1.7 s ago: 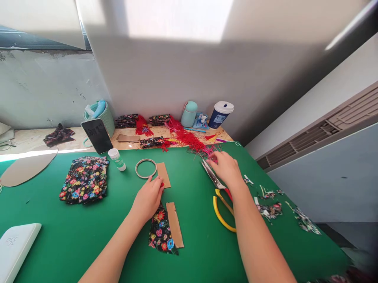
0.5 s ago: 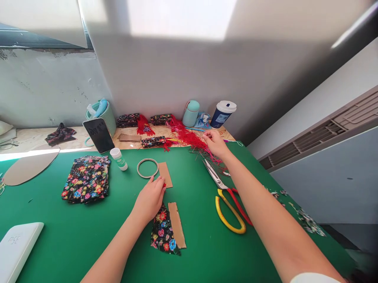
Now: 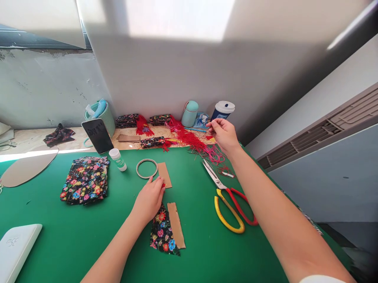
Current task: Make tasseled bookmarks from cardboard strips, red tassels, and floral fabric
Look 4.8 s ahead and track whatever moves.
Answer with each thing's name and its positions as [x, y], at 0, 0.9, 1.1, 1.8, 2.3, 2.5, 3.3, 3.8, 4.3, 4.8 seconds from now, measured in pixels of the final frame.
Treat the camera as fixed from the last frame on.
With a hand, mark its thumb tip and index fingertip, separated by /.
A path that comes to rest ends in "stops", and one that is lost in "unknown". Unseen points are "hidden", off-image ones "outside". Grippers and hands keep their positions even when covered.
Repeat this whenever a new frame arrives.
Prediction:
small red tassel with cord: [210, 133] [167, 183] [167, 186] [161, 185] [171, 178] [171, 181] [172, 181] [171, 185] [170, 190] [169, 189]
left hand: [163, 187]/[168, 182] [160, 183]/[161, 176] [159, 182]/[160, 180] [164, 186]/[161, 177] [144, 150]/[141, 142] [142, 148]/[138, 142] [143, 138]/[138, 133] [165, 148]/[155, 142] [167, 177]/[161, 169] [165, 182]/[161, 176]
right hand: [210, 119]/[211, 124] [170, 177]/[170, 176] [168, 180]/[169, 179] [164, 183]/[167, 184] [175, 173]/[176, 175] [174, 174]/[175, 177] [175, 175]/[176, 178] [174, 178]/[172, 181] [207, 157]/[201, 152] [175, 178]/[172, 174]

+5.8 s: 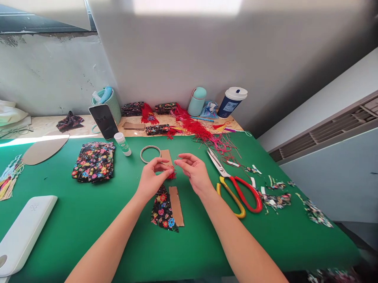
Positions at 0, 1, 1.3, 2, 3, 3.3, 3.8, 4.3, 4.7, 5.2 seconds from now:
left hand: [174, 170]/[169, 163] [171, 169]/[173, 172] [168, 170]/[168, 175] [177, 169]/[179, 170] [169, 166]/[171, 170] [168, 167]/[171, 168] [169, 167]/[172, 167] [169, 168]/[172, 169] [164, 166]/[167, 169] [167, 166]/[169, 165]
right hand: [175, 161]/[178, 157] [174, 164]/[178, 161] [173, 165]/[178, 161] [182, 159]/[184, 155] [174, 167]/[173, 164] [175, 166]/[172, 169] [177, 165]/[174, 170] [176, 166]/[173, 170] [175, 167]/[172, 172] [178, 164]/[176, 167]

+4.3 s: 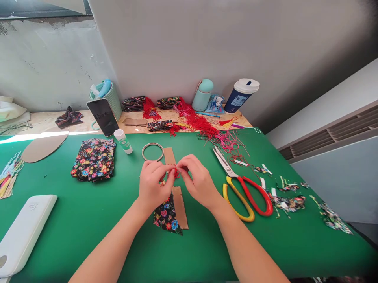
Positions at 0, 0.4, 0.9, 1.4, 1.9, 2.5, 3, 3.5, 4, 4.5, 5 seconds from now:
left hand: [173, 169]/[176, 170] [168, 166]/[171, 170] [170, 167]/[173, 166] [169, 168]/[172, 171] [159, 160]/[161, 161] [173, 168]/[174, 172] [168, 166]/[169, 160] [172, 169]/[175, 170] [176, 169]/[177, 166] [176, 169]/[178, 167] [168, 171]/[173, 159]

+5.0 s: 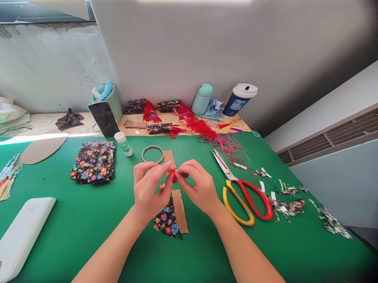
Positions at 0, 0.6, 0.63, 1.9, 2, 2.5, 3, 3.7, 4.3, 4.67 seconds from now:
left hand: [168, 174]/[174, 162] [170, 172]/[174, 160] [170, 172]/[174, 160] [159, 159]/[149, 152] [161, 160]/[150, 152] [166, 163]/[156, 153] [170, 165]/[163, 157] [177, 169]/[171, 158] [176, 170]/[171, 159] [179, 172]/[170, 159]
right hand: [179, 174]/[176, 176] [180, 174]/[174, 174] [180, 174]/[174, 174] [184, 171]/[179, 173] [184, 170]/[181, 173] [185, 168]/[183, 171] [181, 171]/[178, 170] [178, 171]/[175, 168] [179, 170]/[177, 170] [177, 170]/[183, 166]

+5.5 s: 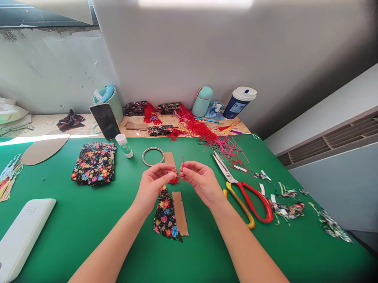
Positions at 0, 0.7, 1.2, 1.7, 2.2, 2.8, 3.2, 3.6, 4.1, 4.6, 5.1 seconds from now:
small red tassel with cord: [174, 178] [174, 179] [173, 175] [167, 171] [163, 174] [163, 174] [163, 173] [163, 175] [163, 174] [158, 173] [162, 174]
left hand: [176, 173]/[175, 168] [210, 244]/[204, 234] [175, 175]/[177, 172] [174, 170]/[174, 166] [175, 171]/[168, 162] [174, 171]/[167, 162] [175, 173]/[168, 162] [174, 176]/[165, 160] [177, 173]/[165, 160] [171, 170]/[156, 153] [175, 174]/[163, 154]
right hand: [182, 169]/[183, 166] [190, 163]/[191, 160] [185, 164]/[189, 159] [180, 168]/[180, 166] [175, 173]/[178, 169] [178, 174]/[178, 170] [179, 176]/[175, 174] [178, 176]/[177, 173] [178, 175]/[180, 174] stops

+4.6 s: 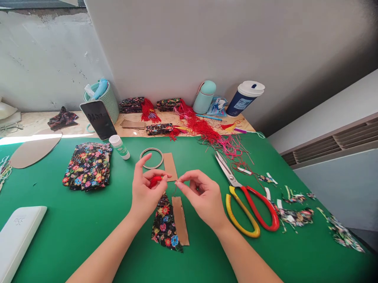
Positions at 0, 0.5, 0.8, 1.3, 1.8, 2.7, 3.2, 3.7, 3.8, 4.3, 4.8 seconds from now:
left hand: [169, 177]/[154, 157] [175, 181]/[161, 158] [174, 183]/[157, 153] [171, 179]/[156, 153] [173, 183]/[160, 157] [171, 180]/[157, 155] [176, 182]/[160, 157] [169, 178]/[156, 156] [169, 179]/[157, 155] [173, 184]/[162, 157] [170, 178]/[158, 155]

